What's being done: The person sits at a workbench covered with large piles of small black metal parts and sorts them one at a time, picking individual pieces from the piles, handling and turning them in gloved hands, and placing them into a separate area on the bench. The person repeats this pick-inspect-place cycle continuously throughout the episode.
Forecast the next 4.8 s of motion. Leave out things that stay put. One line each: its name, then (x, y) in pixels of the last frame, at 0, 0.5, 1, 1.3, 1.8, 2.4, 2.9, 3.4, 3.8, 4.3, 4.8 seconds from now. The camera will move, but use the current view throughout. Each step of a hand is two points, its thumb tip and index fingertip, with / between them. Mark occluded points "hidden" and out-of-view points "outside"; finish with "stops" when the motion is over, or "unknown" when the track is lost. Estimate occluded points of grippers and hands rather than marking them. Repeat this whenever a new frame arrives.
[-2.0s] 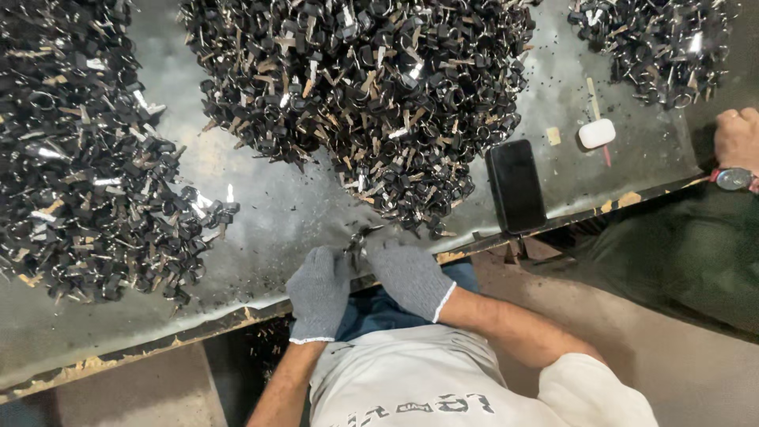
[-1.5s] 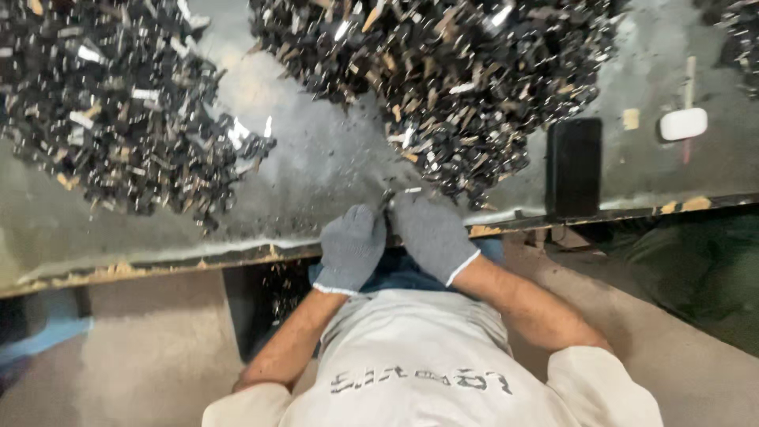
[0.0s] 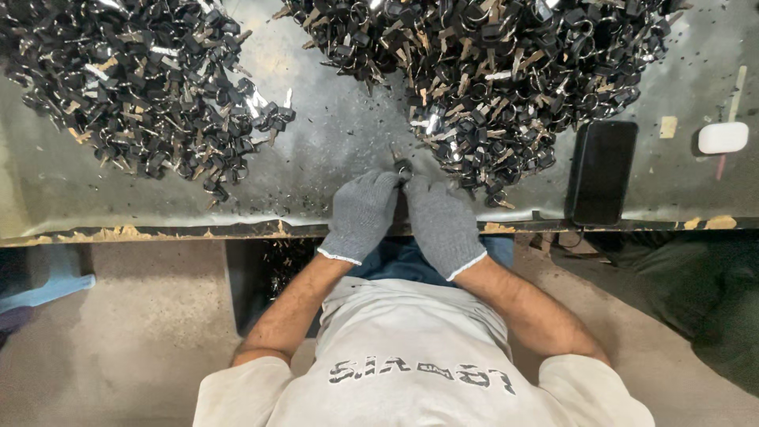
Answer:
left hand: (393, 188)/(399, 179) (394, 187)/(394, 179) (391, 186)/(391, 179) (390, 187)/(389, 181) (389, 194)/(393, 182) (387, 190)/(390, 181) (394, 189)/(394, 180) (387, 194)/(401, 174) (388, 193)/(393, 167) (392, 200)/(388, 199) (400, 197)/(391, 200)
right hand: (415, 194)/(421, 171) (418, 191)/(422, 159) (421, 193)/(424, 177) (417, 195)/(421, 172) (413, 191)/(423, 173) (415, 192)/(422, 173) (409, 195)/(414, 183) (416, 199)/(422, 191) (405, 200)/(415, 185) (421, 205)/(424, 194) (420, 205)/(423, 180)

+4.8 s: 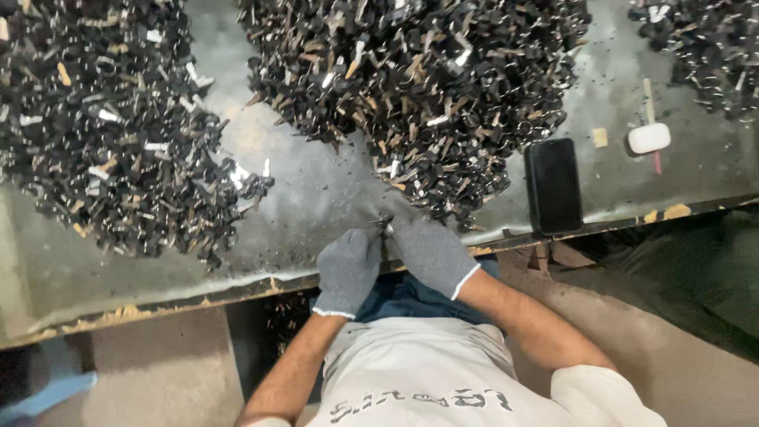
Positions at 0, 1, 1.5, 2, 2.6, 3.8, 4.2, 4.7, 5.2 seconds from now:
left hand: (377, 239)/(369, 243) (375, 230)/(356, 201) (373, 233)/(372, 223) (371, 230)/(370, 220) (363, 215)/(367, 196) (366, 231)/(365, 216) (362, 234)/(365, 210) (366, 235)/(358, 233) (368, 234)/(360, 239)
right hand: (398, 243)/(396, 220) (399, 240)/(404, 217) (399, 230)/(401, 215) (394, 227)/(397, 216) (380, 252)/(390, 234) (387, 226)/(391, 209) (385, 235)/(388, 222) (395, 243)/(400, 233) (393, 232)/(396, 212)

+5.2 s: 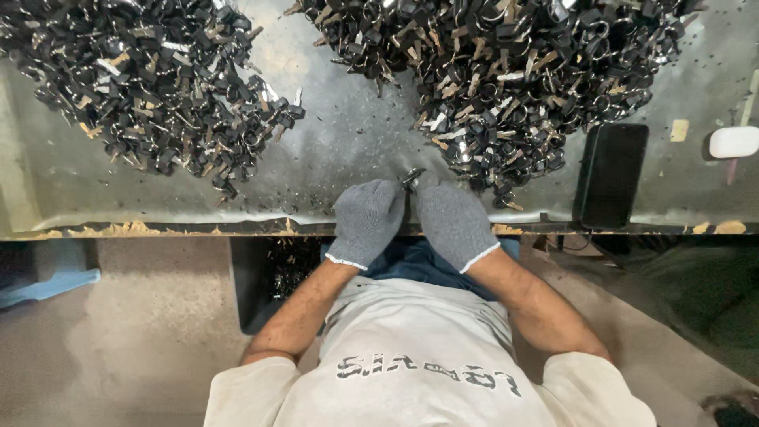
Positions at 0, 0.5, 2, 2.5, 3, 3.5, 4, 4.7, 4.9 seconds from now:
black-headed keys on a ring: (410, 179) (291, 141) stops
black-headed keys on a ring: hidden hidden (414, 164) (412, 182) (400, 178) (415, 171) (409, 167) stops
left hand: (401, 192)/(391, 196) (422, 117)/(417, 96) (392, 193)/(404, 168) (397, 195)/(392, 193) (384, 189)/(393, 163) (400, 190)/(399, 180) (397, 196)/(400, 178) (391, 192)/(401, 166) (396, 192)/(404, 169)
right hand: (426, 194)/(434, 173) (421, 207)/(432, 171) (418, 195)/(426, 181) (420, 206)/(432, 192) (409, 224)/(408, 175) (415, 199)/(429, 165) (424, 187)/(427, 177) (422, 197)/(428, 183) (412, 192)/(417, 162)

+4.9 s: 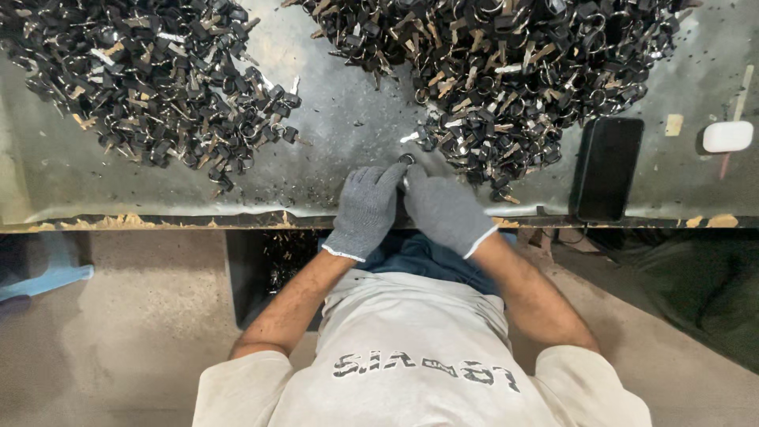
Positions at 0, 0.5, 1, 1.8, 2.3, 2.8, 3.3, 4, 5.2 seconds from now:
black-headed keys on a ring: (406, 164) (408, 173) (408, 171) (310, 138) stops
black-headed keys on a ring: (422, 138) (422, 138) (422, 138) (426, 162) (410, 161) (407, 159) (413, 161) stops
left hand: (394, 186)/(402, 163) (398, 197)/(392, 195) (397, 191)/(388, 194) (415, 177)/(416, 161) (401, 180)/(404, 171) (397, 184)/(401, 156) (404, 189)/(397, 191) (405, 179)/(396, 148) (397, 185)/(400, 171)
right hand: (409, 186)/(415, 156) (420, 199)/(433, 190) (412, 191)/(424, 166) (428, 196)/(440, 178) (425, 181)/(433, 168) (412, 189)/(423, 164) (422, 195)/(434, 183) (435, 197)/(453, 181) (422, 185)/(431, 162)

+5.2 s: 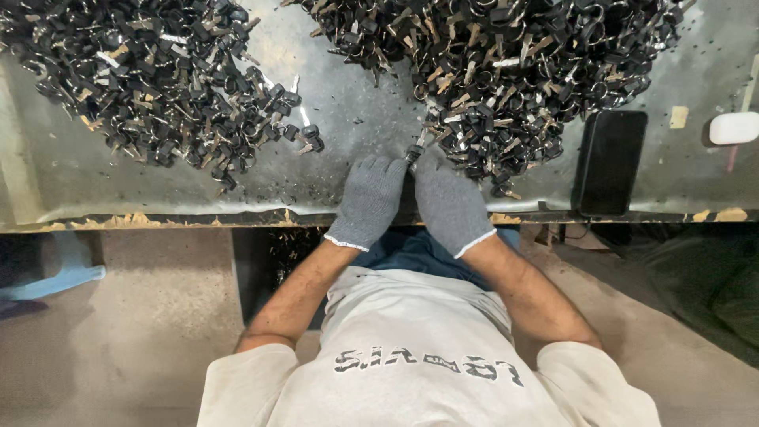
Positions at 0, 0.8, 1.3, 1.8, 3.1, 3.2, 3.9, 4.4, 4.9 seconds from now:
black-headed keys on a ring: (414, 154) (411, 155) (411, 153) (415, 162) (418, 169) (372, 174) (289, 97) stops
left hand: (398, 182)/(401, 168) (395, 183)/(402, 162) (397, 182)/(393, 160) (398, 192)/(395, 191) (408, 194)/(399, 192) (378, 174)/(372, 173) (418, 176)/(417, 161) (398, 178)/(397, 169) (393, 172)/(387, 140)
right hand: (424, 182)/(432, 159) (421, 187)/(429, 183) (417, 178)/(431, 155) (416, 190)/(428, 187) (432, 189)/(439, 171) (425, 190)/(432, 156) (434, 199)/(444, 178) (418, 186)/(429, 154) (429, 192)/(435, 155)

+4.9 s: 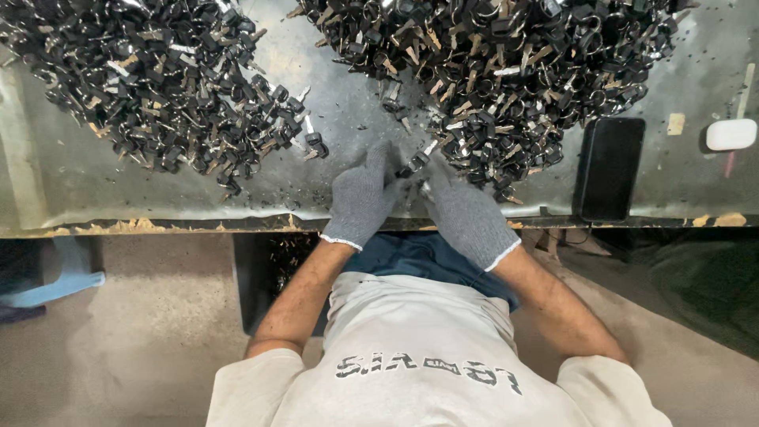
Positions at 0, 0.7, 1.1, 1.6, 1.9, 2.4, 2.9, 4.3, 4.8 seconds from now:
black-headed keys on a ring: (415, 164) (410, 160) (414, 162) (409, 168) (410, 171) (408, 166) (415, 179) (409, 165) (411, 166)
left hand: (396, 179)/(389, 147) (399, 188)/(396, 152) (398, 192)/(405, 172) (400, 196)/(385, 153) (395, 188)/(402, 166) (398, 191)/(392, 156) (403, 199)/(398, 198) (400, 188)/(397, 174) (400, 190)/(400, 175)
right hand: (431, 198)/(437, 162) (420, 191)/(429, 156) (417, 196)/(421, 180) (423, 197)/(433, 176) (415, 194)/(429, 190) (415, 188)/(425, 153) (426, 199)/(433, 198) (421, 186)/(431, 170) (421, 186)/(435, 167)

